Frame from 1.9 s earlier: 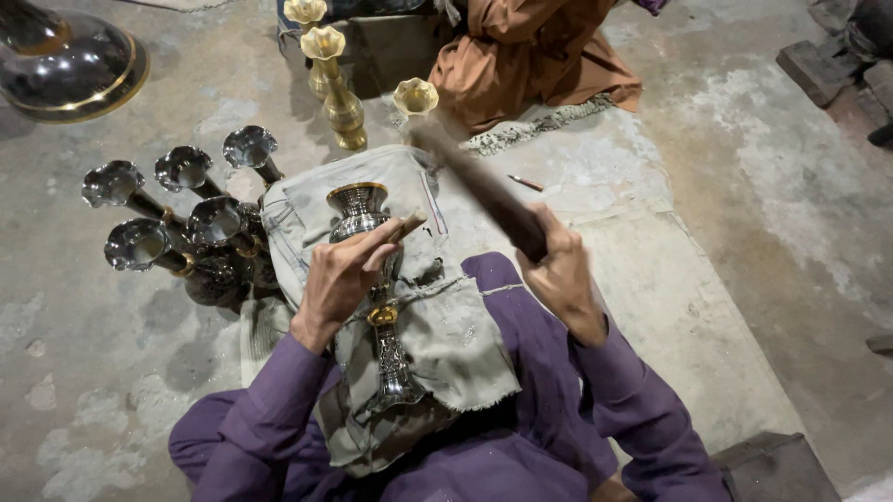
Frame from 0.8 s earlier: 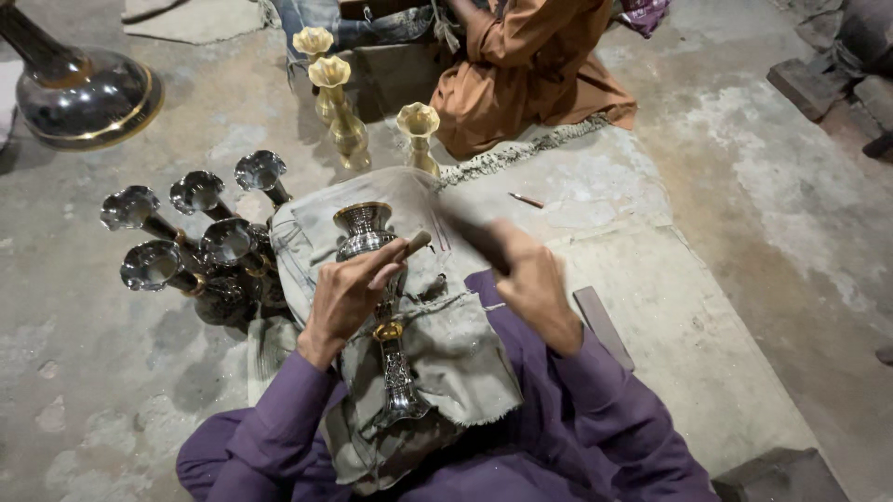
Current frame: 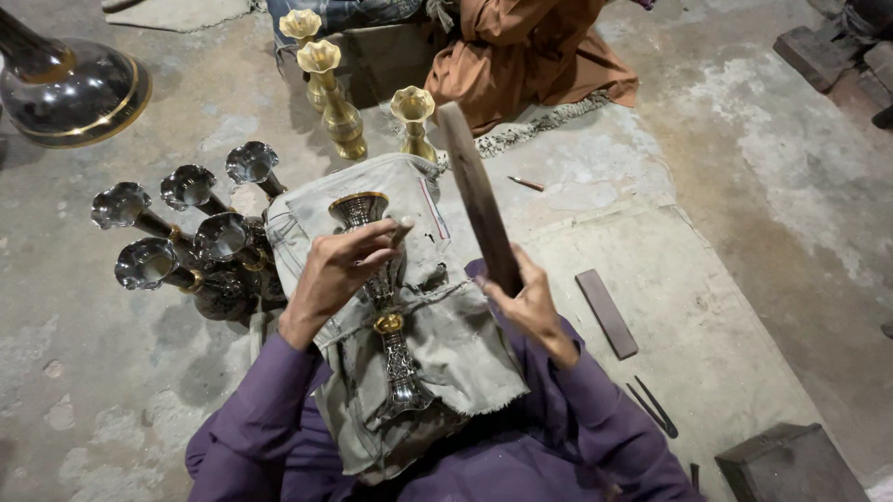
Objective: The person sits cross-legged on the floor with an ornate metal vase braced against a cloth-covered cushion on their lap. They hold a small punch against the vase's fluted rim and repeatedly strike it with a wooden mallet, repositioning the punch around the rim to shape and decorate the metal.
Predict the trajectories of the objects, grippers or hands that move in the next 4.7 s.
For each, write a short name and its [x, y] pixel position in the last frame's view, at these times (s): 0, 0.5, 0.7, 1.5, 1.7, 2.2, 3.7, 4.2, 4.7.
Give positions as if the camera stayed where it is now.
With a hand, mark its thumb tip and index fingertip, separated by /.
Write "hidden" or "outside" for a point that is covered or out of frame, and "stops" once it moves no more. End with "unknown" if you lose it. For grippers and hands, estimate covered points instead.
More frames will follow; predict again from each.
long wooden mallet stick: [480, 202] [475, 230] [498, 225] [483, 233] [491, 228] [499, 228] stops
right hand: [479, 283]/[486, 255] [508, 260]/[503, 214] [515, 248]/[512, 200] [515, 252]/[495, 210] [521, 240]/[500, 205] [525, 234]/[508, 196] [538, 243]/[519, 201] [536, 245]/[519, 200] [533, 249]/[514, 199]

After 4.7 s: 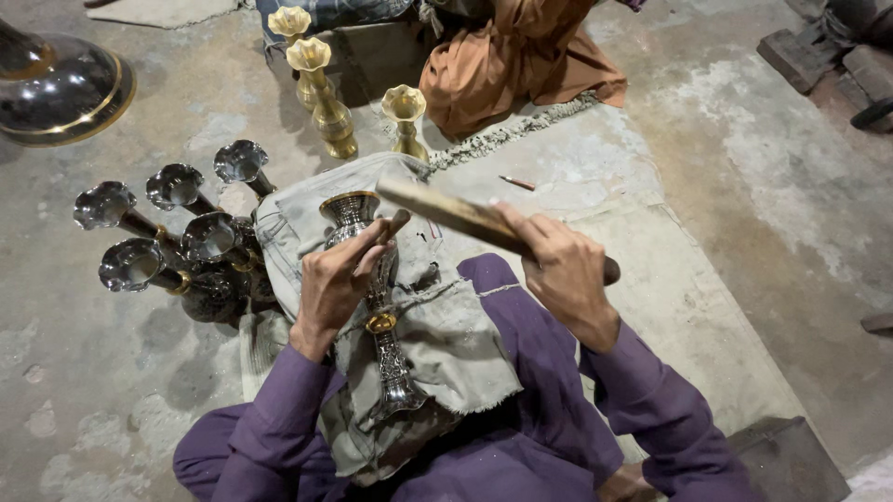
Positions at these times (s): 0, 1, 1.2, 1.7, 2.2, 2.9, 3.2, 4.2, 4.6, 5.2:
long wooden mallet stick: [495, 229] [497, 216] [504, 249] [476, 241] [464, 184] [492, 220] [493, 202] [492, 206] [478, 173] [491, 207]
small metal punch: [389, 231] [336, 222] [351, 222] [374, 230] [374, 227] [364, 229] [363, 230] [367, 221] stops
left hand: [382, 248]/[385, 220] [352, 239]/[333, 205] [362, 242]/[351, 205] [372, 247]/[372, 209] [372, 247]/[372, 213] [369, 242]/[360, 206] stops
right hand: [525, 247]/[507, 197] [483, 290]/[486, 243] [453, 308]/[456, 283] [503, 255]/[483, 212] [501, 215]/[479, 173] [515, 216]/[482, 189] [509, 209]/[491, 173] [520, 210]/[492, 176] stops

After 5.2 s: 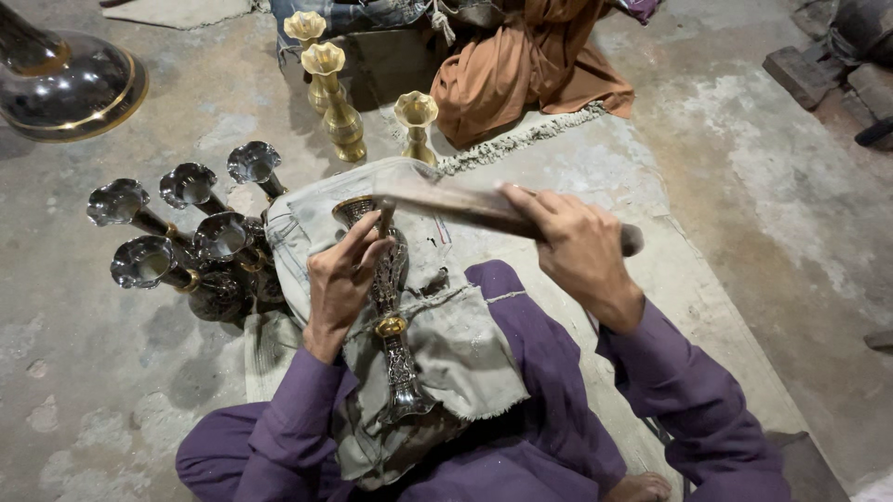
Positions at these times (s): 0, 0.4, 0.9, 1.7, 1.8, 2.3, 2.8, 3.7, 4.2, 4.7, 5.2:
long wooden mallet stick: [507, 213] [498, 179] [488, 167] [503, 249] [495, 235] [480, 234] [501, 198] [499, 236] [505, 188] [511, 196] [512, 197]
small metal punch: [384, 223] [385, 224] [386, 225] [359, 212] [379, 221] [389, 219] [387, 217] [381, 216] [380, 213] stops
left hand: [386, 243]/[379, 208] [387, 243]/[380, 207] [387, 243]/[382, 210] [369, 233]/[360, 196] [379, 237]/[377, 201] [384, 243]/[391, 202] [383, 243]/[387, 202] [381, 239]/[383, 199] stops
right hand: [539, 223]/[511, 177] [534, 225]/[510, 171] [517, 216]/[493, 166] [452, 305]/[459, 292] [454, 301]/[462, 283] [503, 252]/[487, 209] [518, 212]/[491, 165] [521, 245]/[486, 207] [536, 207]/[510, 153] [540, 212]/[510, 163] [536, 214]/[510, 162]

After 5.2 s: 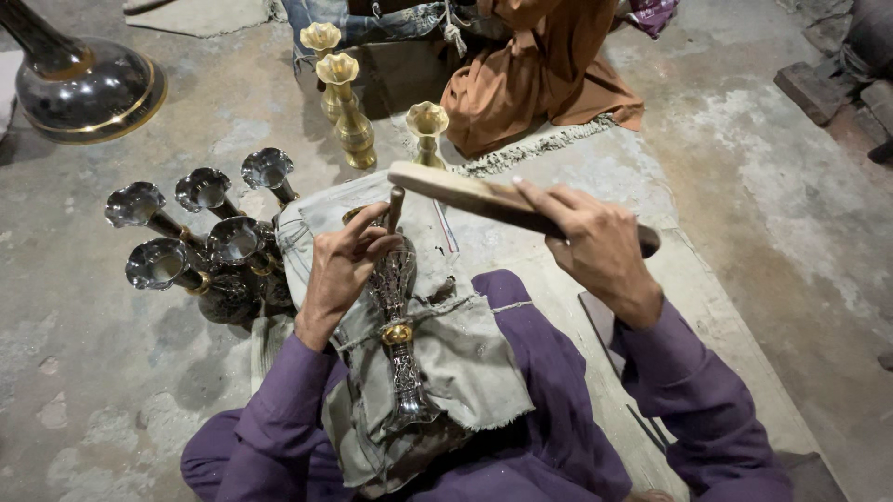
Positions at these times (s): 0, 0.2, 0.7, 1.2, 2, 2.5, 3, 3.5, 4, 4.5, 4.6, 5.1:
long wooden mallet stick: [522, 208] [524, 200] [519, 188] [527, 200] [528, 210] [416, 401] [406, 433] [511, 309] [463, 238] [483, 236] [487, 235] [471, 221]
small metal punch: [393, 215] [393, 214] [395, 213] [396, 213] [329, 235] [345, 339] [352, 351] [335, 304] [380, 275] stops
left hand: [394, 241]/[393, 201] [393, 240]/[391, 201] [392, 239]/[393, 201] [391, 239]/[392, 202] [345, 255]/[324, 222] [372, 354]/[341, 332] [375, 361]/[347, 338] [355, 320]/[335, 291] [389, 294]/[376, 263] stops
right hand: [546, 225]/[520, 173] [547, 225]/[526, 172] [546, 223]/[526, 170] [544, 222]/[522, 172] [541, 275]/[535, 231] [459, 431]/[441, 382] [457, 445]/[425, 409] [475, 355]/[484, 326] [480, 301]/[482, 261] [512, 247]/[466, 214] [514, 241]/[467, 213] [514, 238]/[474, 199]

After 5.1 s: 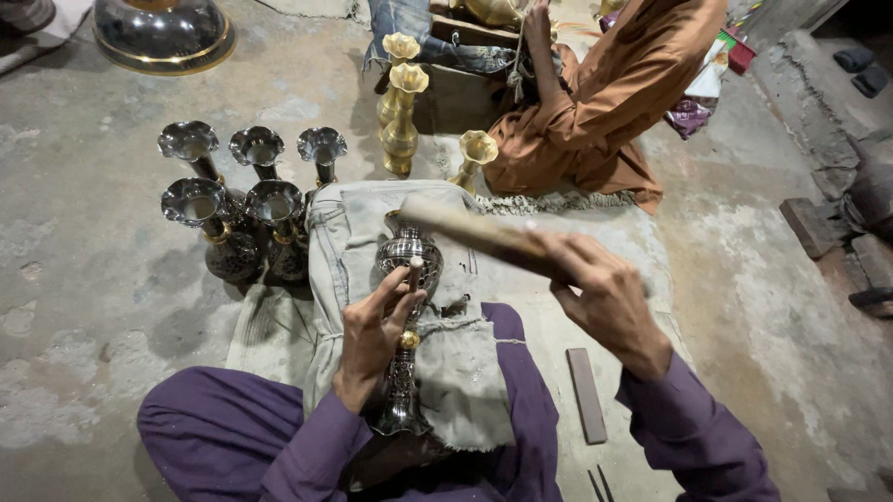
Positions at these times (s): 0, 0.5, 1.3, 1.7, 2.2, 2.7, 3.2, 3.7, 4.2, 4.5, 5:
long wooden mallet stick: [519, 248] [538, 264] [542, 265] [527, 240] [534, 246] [533, 252] [545, 240] [521, 268] [511, 239] [518, 236] [519, 229]
right hand: [554, 275]/[532, 228] [553, 277]/[533, 241] [562, 281]/[544, 237] [560, 281]/[545, 235] [563, 285]/[550, 238] [556, 266]/[525, 224] [554, 255]/[527, 215] [551, 298]/[524, 245] [550, 278]/[532, 224] stops

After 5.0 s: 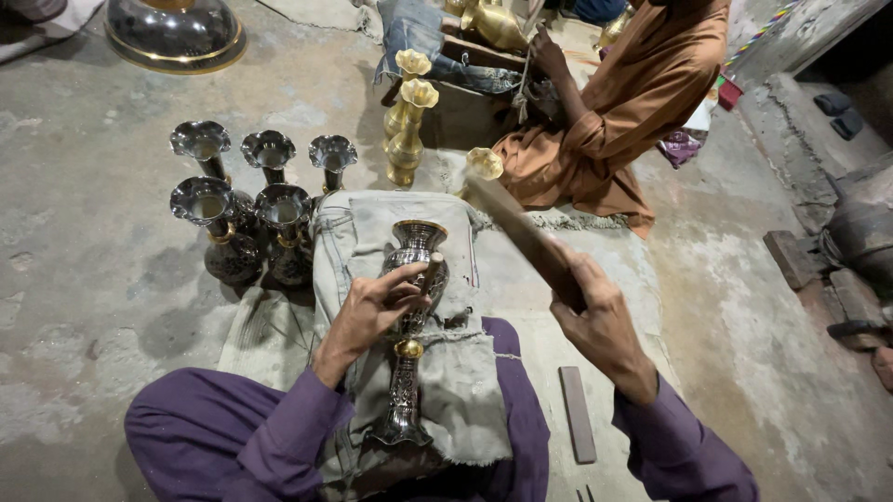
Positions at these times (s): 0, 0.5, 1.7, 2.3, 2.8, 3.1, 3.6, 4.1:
long wooden mallet stick: [530, 245] [541, 249] [537, 270] [552, 252] [529, 276] [537, 240] [528, 259] [528, 277]
right hand: [560, 299]/[547, 243] [560, 298]/[550, 243] [560, 297]/[550, 247] [560, 297]/[554, 246] [557, 303]/[533, 251] [556, 279]/[550, 233] [557, 292]/[552, 249] [555, 306]/[533, 255]

